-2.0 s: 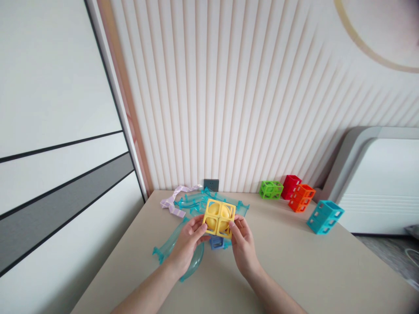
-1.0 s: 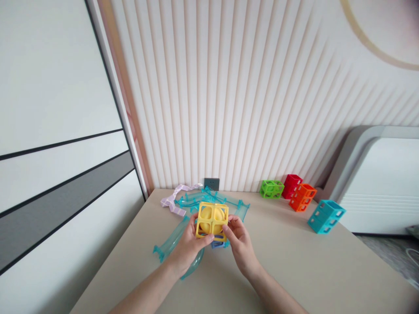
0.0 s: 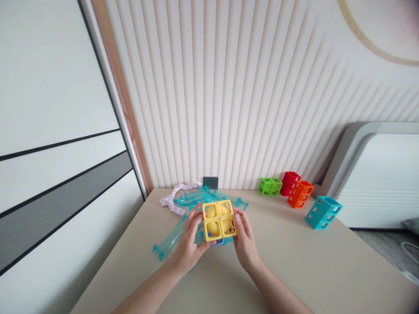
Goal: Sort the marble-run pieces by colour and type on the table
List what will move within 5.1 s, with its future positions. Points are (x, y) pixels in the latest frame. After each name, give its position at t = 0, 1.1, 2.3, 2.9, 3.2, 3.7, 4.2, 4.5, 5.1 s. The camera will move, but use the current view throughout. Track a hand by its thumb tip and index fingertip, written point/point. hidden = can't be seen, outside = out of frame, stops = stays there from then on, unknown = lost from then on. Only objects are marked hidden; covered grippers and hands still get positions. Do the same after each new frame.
yellow lattice block: (219, 220) (219, 235) (214, 228) (212, 228) (211, 225) (210, 226) (209, 222) stops
left hand: (213, 239)/(207, 215) (217, 272)/(213, 233) (205, 236)/(200, 208) (211, 231)/(202, 205) (210, 231)/(198, 204) (212, 235)/(198, 204) (211, 230)/(202, 210) (209, 229)/(201, 212) (210, 230)/(201, 214)
right hand: (235, 216)/(231, 213) (234, 225)/(223, 214) (215, 237)/(219, 212) (217, 233)/(215, 217) (218, 229)/(221, 216) (221, 231)/(223, 207) (222, 231)/(227, 206) (222, 228)/(224, 205) (221, 230)/(221, 209)

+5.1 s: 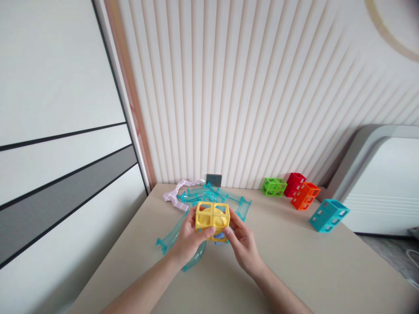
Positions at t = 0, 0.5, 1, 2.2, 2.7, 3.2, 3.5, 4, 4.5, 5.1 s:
yellow lattice block: (213, 219) (219, 218) (221, 218) (216, 212) (234, 206) (282, 193) (280, 199) (283, 201) stops
left hand: (215, 227)/(205, 211) (208, 218)/(211, 206) (209, 218)/(211, 207) (212, 223)/(205, 212) (210, 222)/(211, 217) (211, 223)/(213, 227) (212, 224)/(214, 229) stops
right hand: (226, 228)/(225, 207) (234, 218)/(227, 204) (236, 215)/(229, 204) (216, 232)/(232, 204) (228, 223)/(251, 201) (270, 198)/(299, 193) (270, 201)/(296, 197) (274, 205)/(297, 203) unknown

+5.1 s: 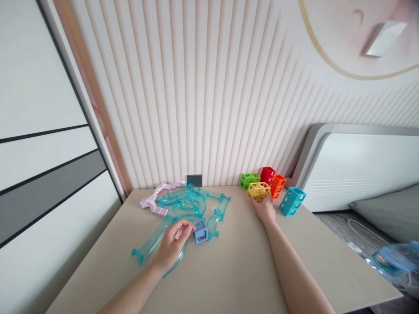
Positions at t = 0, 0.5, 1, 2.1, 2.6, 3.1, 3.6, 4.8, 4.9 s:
yellow lattice block: (259, 191) (257, 189) (256, 189) (256, 189) (253, 192) (249, 194) (250, 195) stops
green lattice block: (249, 180) (249, 180) (249, 180) (249, 180) (249, 180) (246, 184) (246, 182) (244, 188) (245, 188)
left hand: (192, 226)/(194, 231) (192, 226)/(194, 230) (193, 226)/(194, 231) (193, 227)/(195, 232) (232, 202)/(243, 194) (238, 196)/(246, 184) (238, 200)/(250, 185) stops

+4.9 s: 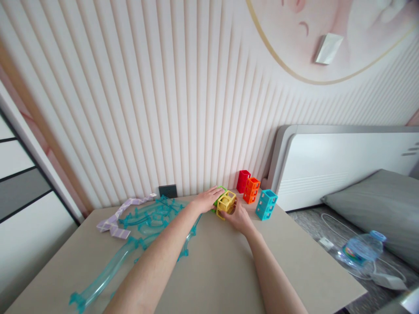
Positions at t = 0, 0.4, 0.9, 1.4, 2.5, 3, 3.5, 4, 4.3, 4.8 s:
green lattice block: (219, 195) (221, 195) (224, 191) (228, 187) (225, 185) stops
left hand: (214, 208)/(225, 192) (214, 207)/(226, 191) (217, 197)/(228, 186) (219, 193)/(230, 182) (232, 203)/(223, 186) (232, 203)/(224, 186) (230, 205)/(225, 193) (190, 214)/(191, 209) (144, 241)/(149, 230) (154, 272)/(162, 244)
right hand: (223, 211)/(231, 197) (225, 211)/(237, 198) (226, 214)/(244, 200) (226, 214)/(246, 200) (258, 181)/(253, 180) (253, 186)/(254, 184) (254, 180)/(251, 183) (227, 200)/(231, 191) (218, 201)/(222, 191) (157, 264)/(157, 249)

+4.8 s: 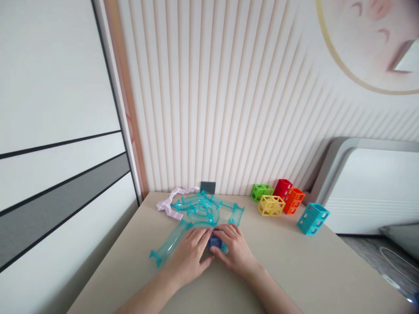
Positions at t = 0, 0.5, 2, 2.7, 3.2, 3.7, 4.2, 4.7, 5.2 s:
small blue block: (215, 242) (213, 239) (210, 234) (271, 224) (344, 260) stops
long wavy teal track: (168, 243) (168, 243) (168, 243) (168, 243) (168, 243) (168, 243) (168, 243) (150, 254) (149, 253)
curved teal track: hidden hidden hidden hidden hidden hidden (195, 260) (194, 259) (192, 270)
left hand: (209, 254)/(215, 232) (207, 251)/(213, 230) (208, 246)/(205, 222) (203, 241)/(209, 240) (202, 239)/(208, 241) (204, 243)/(208, 246) (201, 241)/(206, 243) (183, 226)/(189, 226) (179, 231)/(188, 226)
right hand: (213, 247)/(211, 235) (211, 247)/(209, 235) (215, 247)/(211, 230) (273, 229)/(271, 227) (340, 259)/(343, 249) (296, 240)/(296, 224) (209, 233)/(205, 229) (204, 256)/(195, 245) (198, 278)/(192, 258)

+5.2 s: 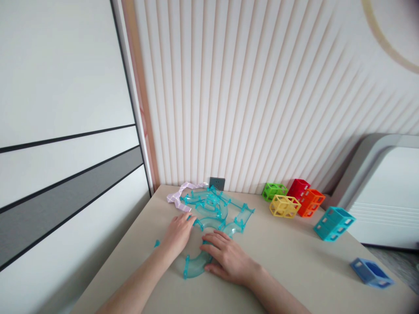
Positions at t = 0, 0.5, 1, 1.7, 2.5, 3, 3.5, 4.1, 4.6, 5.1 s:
long wavy teal track: (159, 242) (161, 232) (170, 229) stops
curved teal track: (199, 263) (201, 261) (205, 257) (210, 262) (206, 253) (204, 248) (196, 261) hidden hidden hidden
curved teal track: (230, 229) (229, 230) (234, 230) (239, 239) stops
straight teal track: (236, 205) (236, 205) (235, 206) (244, 212) (256, 213) (250, 215) (223, 224) (225, 233) (225, 237) (225, 238)
straight teal track: hidden hidden hidden (231, 206) (231, 206) (231, 206) (231, 206) (233, 206) (237, 206) (241, 204)
left hand: (188, 224)/(196, 219) (189, 219)/(196, 215) (217, 262)/(224, 240) (221, 276)/(233, 245) (210, 260)/(222, 242) (208, 247)/(218, 236) (213, 240)/(214, 217) (213, 243)/(214, 231) (215, 246)/(216, 235) (214, 247)/(216, 235)
right hand: (205, 270)/(200, 251) (237, 223)/(238, 213) (241, 218)/(237, 213) (245, 217)/(240, 209) (273, 201)/(268, 203) (268, 203)/(266, 202) (243, 212)/(239, 210) (236, 224)/(234, 219) (249, 210)/(243, 216) (244, 211)/(241, 209)

